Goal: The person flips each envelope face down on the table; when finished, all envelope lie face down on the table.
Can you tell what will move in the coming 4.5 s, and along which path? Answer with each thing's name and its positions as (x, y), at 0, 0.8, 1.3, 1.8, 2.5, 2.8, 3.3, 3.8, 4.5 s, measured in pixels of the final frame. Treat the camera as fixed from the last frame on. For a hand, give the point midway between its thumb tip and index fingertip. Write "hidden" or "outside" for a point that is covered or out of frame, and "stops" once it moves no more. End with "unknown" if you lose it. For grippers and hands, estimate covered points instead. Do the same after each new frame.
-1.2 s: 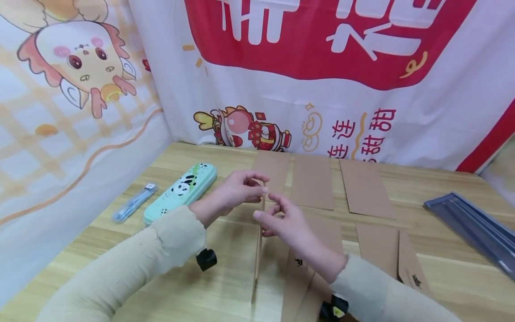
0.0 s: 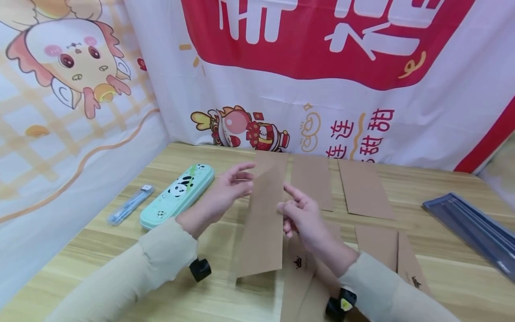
brown paper envelope: (264, 219) (261, 215) (252, 238) (246, 247) stops
left hand: (250, 174) (236, 195) (231, 216) (226, 227) (224, 227) (226, 204) (257, 202) (283, 224) (288, 236)
right hand: (277, 194) (282, 199) (277, 219) (272, 230) (270, 234) (280, 215) (324, 211) (343, 226) (343, 239)

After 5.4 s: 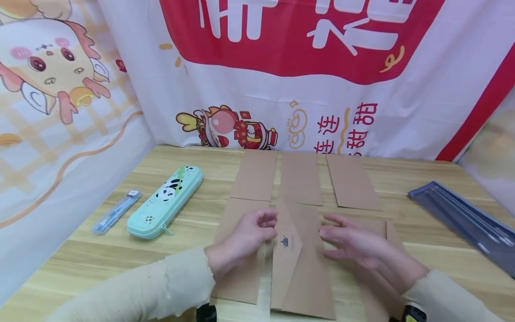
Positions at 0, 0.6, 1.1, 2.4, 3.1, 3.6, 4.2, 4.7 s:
brown paper envelope: (301, 254) (284, 246) (296, 248) (301, 249) (308, 243) (306, 218) (307, 215) (308, 233)
left hand: (273, 223) (270, 203) (294, 199) (291, 197) (297, 196) (278, 190) (274, 196) (278, 212)
right hand: (317, 223) (292, 221) (295, 221) (291, 210) (302, 208) (322, 196) (328, 195) (326, 210)

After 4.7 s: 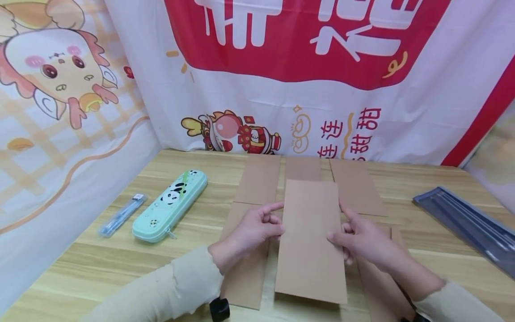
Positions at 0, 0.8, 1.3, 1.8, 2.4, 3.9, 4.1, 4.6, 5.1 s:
brown paper envelope: (311, 237) (307, 262) stops
brown paper envelope: (384, 275) (384, 275) (384, 275) (384, 275) (384, 275) (384, 275) (380, 273) (360, 265) (347, 255)
left hand: (281, 216) (278, 243) (276, 244) (273, 250) (310, 228) (351, 248) (350, 245) (335, 232) (331, 218)
right hand: (329, 214) (323, 242) (321, 241) (320, 242) (346, 220) (406, 247) (403, 246) (373, 240) (353, 233)

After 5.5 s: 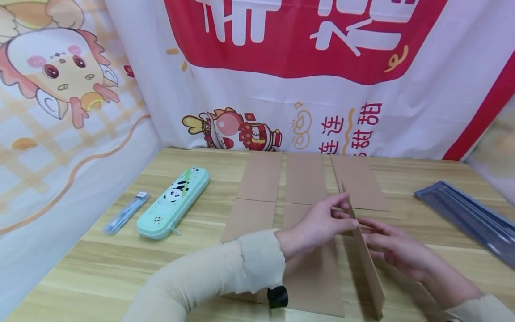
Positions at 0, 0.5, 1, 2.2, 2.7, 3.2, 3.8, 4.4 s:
brown paper envelope: (360, 246) (374, 248) (376, 248) (382, 225) (385, 221) (385, 244) (388, 261) (387, 258)
left hand: (350, 207) (365, 208) (362, 209) (340, 205) (343, 207) (346, 216) (351, 239) (350, 240)
right hand: (356, 227) (369, 223) (364, 208) (392, 193) (403, 195) (400, 220) (398, 243) (394, 238)

